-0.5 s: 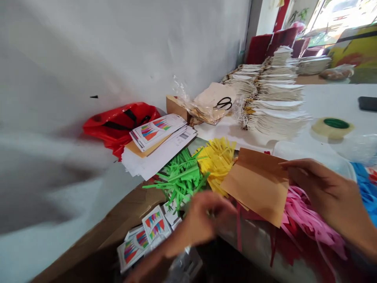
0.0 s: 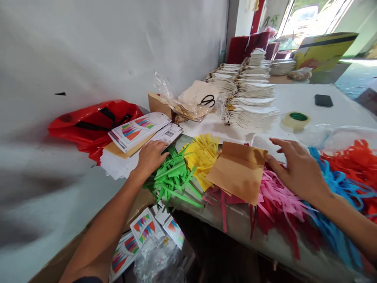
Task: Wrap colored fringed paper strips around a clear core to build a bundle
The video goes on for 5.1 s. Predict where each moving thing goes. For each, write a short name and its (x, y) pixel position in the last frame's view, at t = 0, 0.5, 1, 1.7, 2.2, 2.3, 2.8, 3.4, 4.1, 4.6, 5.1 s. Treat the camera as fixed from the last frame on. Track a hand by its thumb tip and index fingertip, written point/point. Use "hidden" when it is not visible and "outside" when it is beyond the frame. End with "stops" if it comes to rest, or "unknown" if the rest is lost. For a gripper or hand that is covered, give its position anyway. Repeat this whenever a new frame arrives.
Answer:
brown paper envelope: (239, 171) (234, 126) (240, 145) stops
left hand: (169, 153)/(170, 146) (210, 152)/(214, 152) (305, 229)/(319, 236) (375, 202)/outside outside outside outside outside outside outside outside
right hand: (267, 156)/(266, 145) (270, 113)/(266, 112) (353, 170)/(338, 161) outside outside outside outside outside outside outside outside

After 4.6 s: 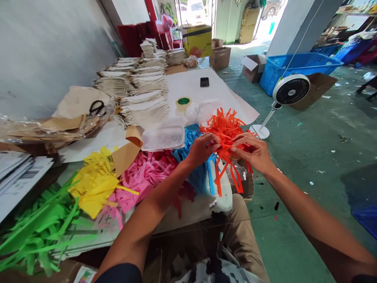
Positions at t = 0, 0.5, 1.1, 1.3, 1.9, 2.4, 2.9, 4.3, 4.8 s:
orange fringed paper sheet: (227, 150) (227, 152) (295, 148) (311, 172) outside outside (258, 204) (247, 200) (246, 198)
left hand: (220, 145)/(219, 146) (221, 153)/(221, 154) (215, 144)/(217, 146) (217, 149)/(218, 150) outside outside/(300, 271) (229, 197)/(226, 174) (233, 194)/(229, 196) (233, 189)/(228, 188)
right hand: (231, 148)/(233, 149) (229, 151)/(229, 152) (329, 148)/(336, 148) unknown

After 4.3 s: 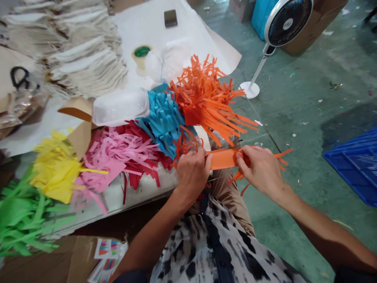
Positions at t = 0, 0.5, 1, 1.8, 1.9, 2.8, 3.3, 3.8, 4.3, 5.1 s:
left hand: (209, 156)/(205, 159) (209, 151)/(204, 152) (235, 183)/(237, 163) (190, 167)/(191, 167) (197, 167)/(199, 165) (212, 158)/(210, 161) (217, 159)/(223, 153) (194, 160)/(201, 159) (223, 169)/(230, 161) (222, 176)/(220, 169)
right hand: (238, 155)/(242, 162) (236, 155)/(243, 160) (269, 149)/(269, 143) (240, 173)/(233, 162) (241, 172)/(233, 163) (244, 154)/(248, 160) (244, 159)/(237, 156) (245, 168)/(237, 160) (242, 167)/(235, 159) (240, 171)/(238, 169)

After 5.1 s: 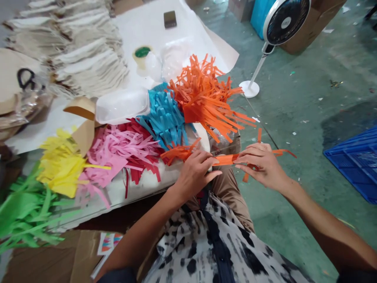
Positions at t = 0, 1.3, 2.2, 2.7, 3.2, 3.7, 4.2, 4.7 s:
orange fringed paper sheet: (224, 160) (225, 158) (227, 158) (224, 157) (225, 158) (217, 159) (228, 169) (211, 176)
left hand: (220, 171)/(218, 164) (212, 160)/(220, 156) (220, 158)/(221, 160) (214, 156)/(213, 159) (212, 155)/(213, 156) (207, 156)/(208, 151) (224, 174)/(230, 169) (217, 162)/(215, 163)
right hand: (237, 166)/(235, 164) (242, 159)/(233, 155) (235, 161)/(233, 159) (236, 156)/(237, 156) (240, 158)/(234, 151) (232, 166)/(226, 160) (237, 169)/(231, 168) (219, 148)/(218, 148)

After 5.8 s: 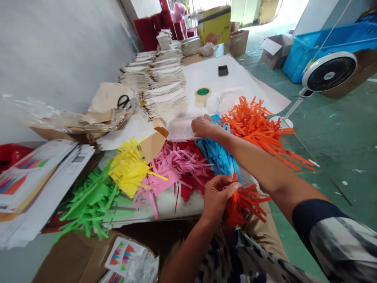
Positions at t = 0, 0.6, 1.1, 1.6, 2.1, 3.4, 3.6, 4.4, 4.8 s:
orange fringed paper sheet: (240, 200) (243, 211) (275, 228) (294, 225) (300, 219) (309, 218) (311, 219) (311, 222) (320, 221)
left hand: (240, 183)/(234, 182) (238, 186)/(231, 180) (270, 197)/(264, 193) (285, 201)/(282, 200) (291, 202)/(291, 205) (303, 208)/(300, 206) (301, 206)/(299, 208) (302, 210)/(302, 215) (308, 211)/(302, 212)
right hand: (196, 134)/(194, 134) (205, 130)/(206, 132) (266, 189)/(263, 189) (286, 196)/(286, 198) (294, 201)/(296, 204) (307, 201)/(300, 204) (305, 200)/(299, 202) (304, 206)/(300, 208) (306, 207)/(304, 208)

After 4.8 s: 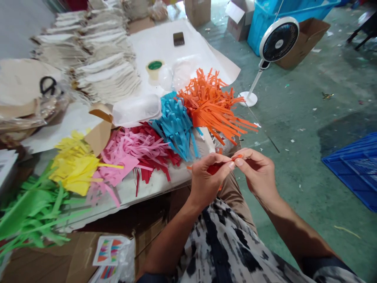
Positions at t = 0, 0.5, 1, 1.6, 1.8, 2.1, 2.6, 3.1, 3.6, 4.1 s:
orange fringed paper sheet: (223, 165) (230, 165) (246, 148) (266, 58) (242, 94) (230, 112) stops
left hand: (235, 163)/(232, 165) (239, 163)/(239, 166) (238, 159)/(236, 169) (212, 113)/(214, 117) (205, 93)/(207, 94) (194, 86)/(188, 80) (194, 123)/(204, 116) (185, 112)/(195, 106) (186, 114)/(192, 109) (188, 117)/(197, 109)
right hand: (234, 160)/(234, 162) (237, 158)/(240, 163) (250, 144)/(240, 140) (254, 101)/(245, 94) (239, 125)/(231, 119) (221, 151)/(216, 142) (243, 223)/(236, 236) (204, 121)/(202, 122) (204, 117)/(205, 121) (198, 125)/(199, 121)

